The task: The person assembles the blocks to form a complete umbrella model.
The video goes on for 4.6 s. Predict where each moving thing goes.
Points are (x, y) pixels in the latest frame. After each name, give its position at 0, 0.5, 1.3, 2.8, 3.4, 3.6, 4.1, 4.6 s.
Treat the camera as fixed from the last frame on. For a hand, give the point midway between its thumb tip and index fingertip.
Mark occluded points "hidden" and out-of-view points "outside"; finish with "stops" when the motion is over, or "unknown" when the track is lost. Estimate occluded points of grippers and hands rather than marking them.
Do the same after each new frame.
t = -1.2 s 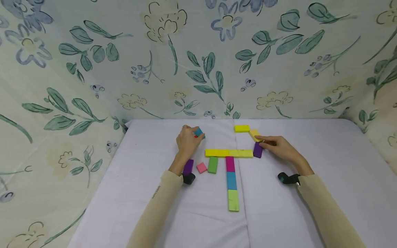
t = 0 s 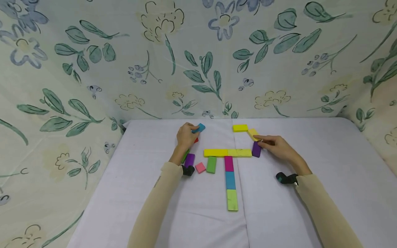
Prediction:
blue block: (199, 128) (211, 125) (226, 129) stops
left hand: (202, 129) (212, 126) (228, 130) (229, 130) (229, 129) (229, 128) (206, 130) (196, 142)

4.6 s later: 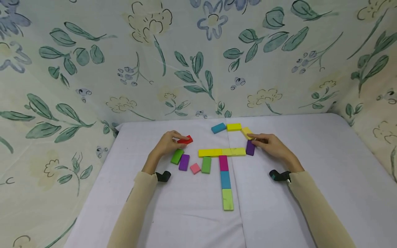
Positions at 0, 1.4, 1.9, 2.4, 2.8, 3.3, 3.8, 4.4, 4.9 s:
red block: (185, 140) (205, 132) stops
left hand: (190, 142) (209, 134) (209, 135) (209, 135) (209, 135) (203, 134) (183, 151) (181, 158) (180, 159)

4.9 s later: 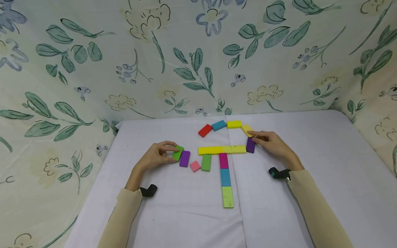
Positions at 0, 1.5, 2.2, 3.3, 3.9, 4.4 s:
green block: (177, 153) (196, 141) stops
left hand: (180, 157) (200, 142) (201, 140) (208, 130) (202, 132) (197, 141)

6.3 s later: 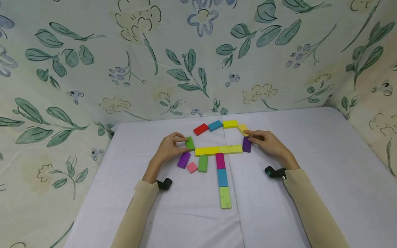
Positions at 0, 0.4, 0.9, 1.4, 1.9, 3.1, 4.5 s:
left hand: (192, 144) (189, 147) (192, 147) (194, 147) (194, 146) (195, 133) (200, 134)

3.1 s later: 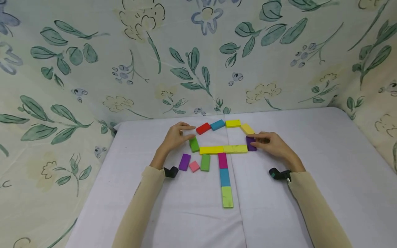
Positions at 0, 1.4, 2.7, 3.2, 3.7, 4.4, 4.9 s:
left hand: (198, 132) (203, 133) (212, 128) (218, 128) (216, 128) (209, 128) (203, 154)

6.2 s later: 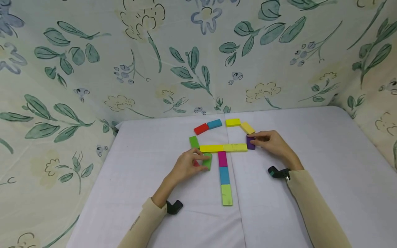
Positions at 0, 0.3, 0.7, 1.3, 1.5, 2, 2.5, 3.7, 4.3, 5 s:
left hand: (212, 164) (212, 164) (211, 164) (211, 165) (211, 164) (207, 156) (199, 134) stops
right hand: (254, 139) (254, 139) (253, 142) (233, 160) (232, 160) (232, 159) (233, 159) (228, 166) stops

